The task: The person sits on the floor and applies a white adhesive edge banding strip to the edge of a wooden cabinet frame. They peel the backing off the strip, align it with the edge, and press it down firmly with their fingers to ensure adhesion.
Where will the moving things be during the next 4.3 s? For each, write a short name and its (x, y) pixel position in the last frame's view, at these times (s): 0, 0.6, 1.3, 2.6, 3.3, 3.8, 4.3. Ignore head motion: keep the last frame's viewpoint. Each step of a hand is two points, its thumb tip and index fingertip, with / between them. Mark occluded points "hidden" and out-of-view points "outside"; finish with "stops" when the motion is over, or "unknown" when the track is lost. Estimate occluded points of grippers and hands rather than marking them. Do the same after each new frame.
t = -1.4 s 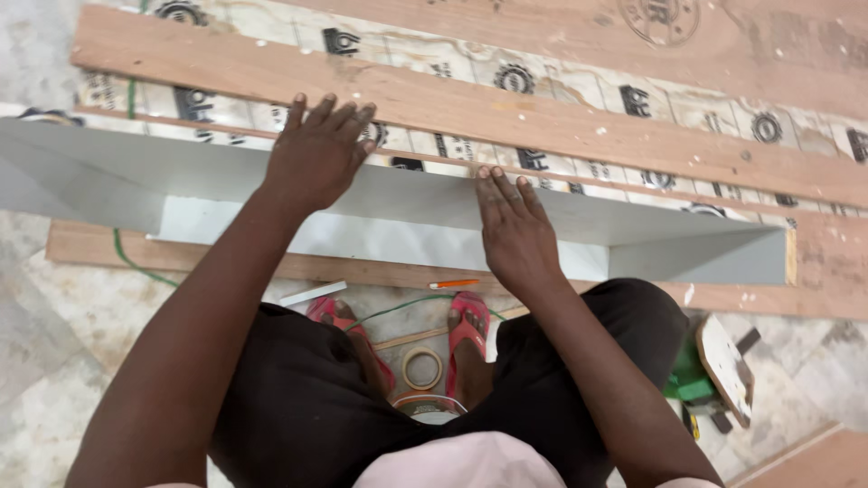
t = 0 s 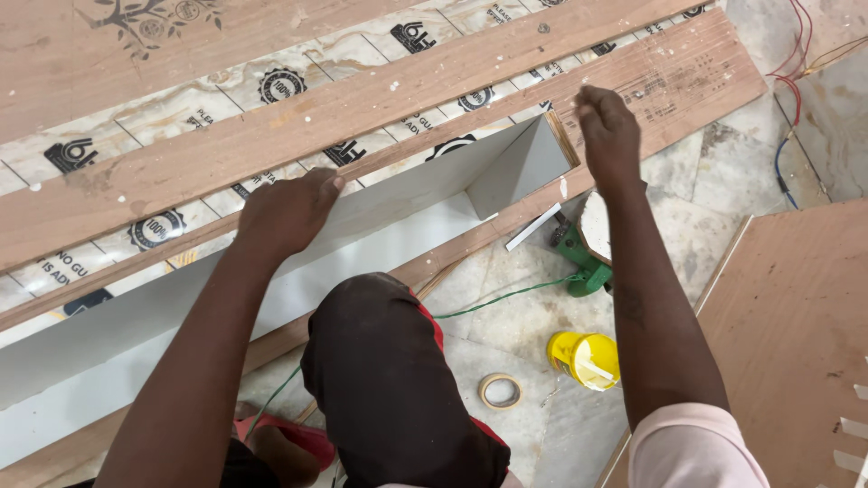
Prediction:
white printed edge banding strip: (203, 233) (229, 243) (227, 244) (206, 233) (148, 240) (94, 279) outside
left hand: (342, 182)/(334, 181) (507, 123)/(494, 134) (490, 143)/(474, 154) (373, 168)/(364, 170) (235, 202)/(232, 196) (35, 275)/(42, 265) outside
right hand: (579, 105)/(577, 91) (531, 102)/(539, 121) (562, 115)/(558, 121) (544, 125)/(550, 108) (303, 170)/(339, 171) (226, 205)/(257, 195) (52, 368)/(33, 308)

